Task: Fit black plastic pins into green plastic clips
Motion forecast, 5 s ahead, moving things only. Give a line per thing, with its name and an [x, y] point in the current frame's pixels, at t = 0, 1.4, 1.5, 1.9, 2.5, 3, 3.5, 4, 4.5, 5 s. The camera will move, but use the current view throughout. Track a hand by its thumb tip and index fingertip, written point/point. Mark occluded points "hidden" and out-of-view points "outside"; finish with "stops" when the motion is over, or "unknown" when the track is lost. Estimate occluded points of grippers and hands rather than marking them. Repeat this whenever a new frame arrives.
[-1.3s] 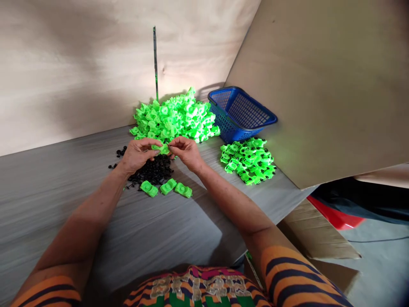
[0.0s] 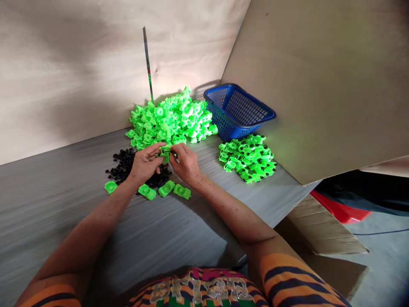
left hand: [166, 159]/[167, 145] [164, 150]/[165, 145] [164, 150]/[165, 145] [164, 150]/[164, 145] [168, 152]/[165, 143] [168, 155]/[165, 143] [167, 155]/[167, 145] [166, 152]/[167, 147] stops

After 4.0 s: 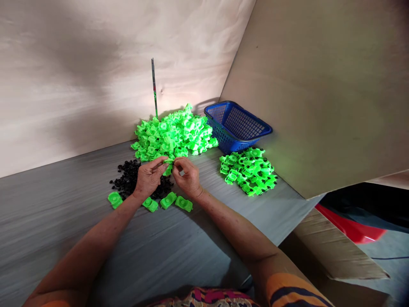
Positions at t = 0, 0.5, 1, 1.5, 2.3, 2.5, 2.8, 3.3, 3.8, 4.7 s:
green plastic car-shaped clip: [168, 166] [167, 167] [167, 167] [160, 160] [161, 160] [163, 161] [167, 162] [167, 161] [167, 160] [165, 163]
left hand: [169, 164]/[169, 159] [168, 163]/[168, 160] [167, 161]/[166, 159] [160, 164]/[158, 150] [162, 167]/[159, 149] [164, 169]/[161, 149] [164, 173]/[167, 153] [169, 168]/[167, 153] stops
right hand: [174, 165]/[173, 170] [173, 165]/[171, 170] [172, 164]/[172, 168] [176, 184]/[170, 185] [174, 175]/[174, 173] [172, 168]/[171, 168] [170, 169]/[164, 169] [171, 168]/[168, 169] [171, 168]/[171, 169] [168, 166]/[170, 171]

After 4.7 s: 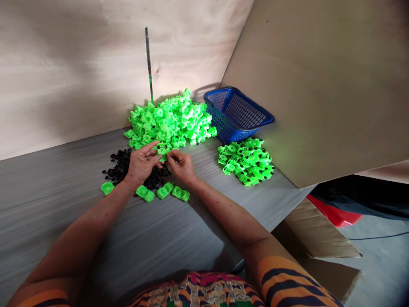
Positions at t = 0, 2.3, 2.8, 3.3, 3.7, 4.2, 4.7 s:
green plastic car-shaped clip: [162, 153] [204, 147] stops
green plastic car-shaped clip: hidden hidden [175, 150] [155, 193] [186, 246] hidden hidden
left hand: [166, 158]/[162, 142] [203, 157]/[210, 141] [177, 153]/[173, 153] [160, 190]/[158, 183] [187, 240]/[190, 239] unknown
right hand: [165, 155]/[167, 161] [217, 128]/[215, 129] [182, 151]/[177, 151] [176, 155]/[172, 155] [179, 155]/[174, 154] stops

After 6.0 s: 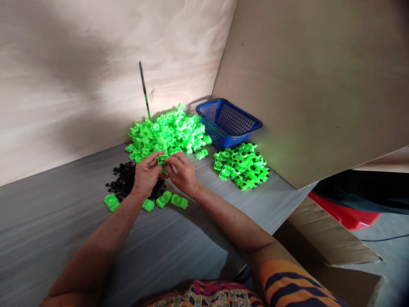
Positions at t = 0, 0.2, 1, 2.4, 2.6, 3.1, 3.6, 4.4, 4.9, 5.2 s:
green plastic car-shaped clip: [162, 162] [162, 161] [163, 163] [163, 161] [164, 161] [162, 162] [152, 160] [154, 158] [156, 160] [158, 161]
left hand: [166, 166]/[165, 153] [166, 166]/[165, 153] [166, 166]/[166, 154] [165, 157]/[163, 152] [166, 157]/[163, 151] [165, 157]/[162, 152] [151, 152]/[150, 149] [153, 157]/[151, 148] [155, 159]/[153, 149] [157, 159]/[157, 151]
right hand: [167, 162]/[160, 164] [167, 162]/[159, 163] [167, 162]/[162, 165] [169, 159]/[168, 161] [170, 159]/[169, 162] [167, 159]/[167, 164] [167, 162]/[166, 162] [168, 167]/[164, 167] [171, 160]/[169, 161] [164, 165]/[162, 165]

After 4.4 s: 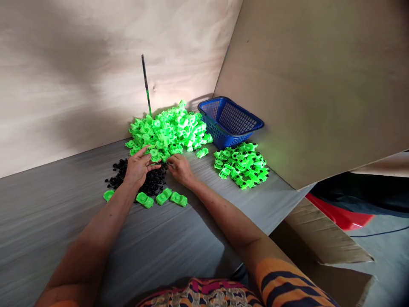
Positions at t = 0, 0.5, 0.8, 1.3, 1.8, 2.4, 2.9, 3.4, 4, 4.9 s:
green plastic car-shaped clip: [155, 155] [157, 157] [159, 158] [162, 159] [161, 158] [162, 155] [164, 156] [196, 162] hidden hidden
left hand: [154, 154]/[152, 145] [156, 156]/[154, 146] [158, 156]/[158, 148] [163, 158]/[161, 149] [166, 161]/[162, 147] [168, 162]/[163, 145] [167, 162]/[162, 149] [164, 160]/[161, 152] [163, 160]/[164, 157] [165, 166]/[170, 164]
right hand: [168, 165]/[165, 165] [172, 158]/[170, 159] [165, 162]/[163, 163] [166, 162]/[163, 163] [165, 162]/[166, 162] [165, 161]/[169, 163] [165, 164]/[165, 168] [203, 163]/[199, 165] [194, 154]/[192, 150] [193, 159]/[191, 153]

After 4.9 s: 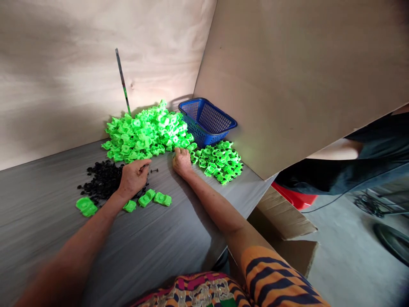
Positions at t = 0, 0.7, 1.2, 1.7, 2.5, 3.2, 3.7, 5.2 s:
green plastic car-shaped clip: hidden hidden hidden hidden [154, 154] [140, 154] [141, 159] [145, 163]
left hand: [147, 166]/[153, 163] [154, 173]/[154, 176] [153, 172]/[154, 175] [149, 168]/[155, 168] [150, 161]/[149, 159] [144, 157]/[139, 149] [149, 162]/[144, 151] unknown
right hand: [176, 158]/[174, 151] [165, 159]/[163, 159] [171, 145]/[167, 145] [165, 141]/[164, 142] [159, 148]/[158, 148] [148, 157]/[150, 160] [149, 158]/[153, 158] [149, 160]/[152, 160]

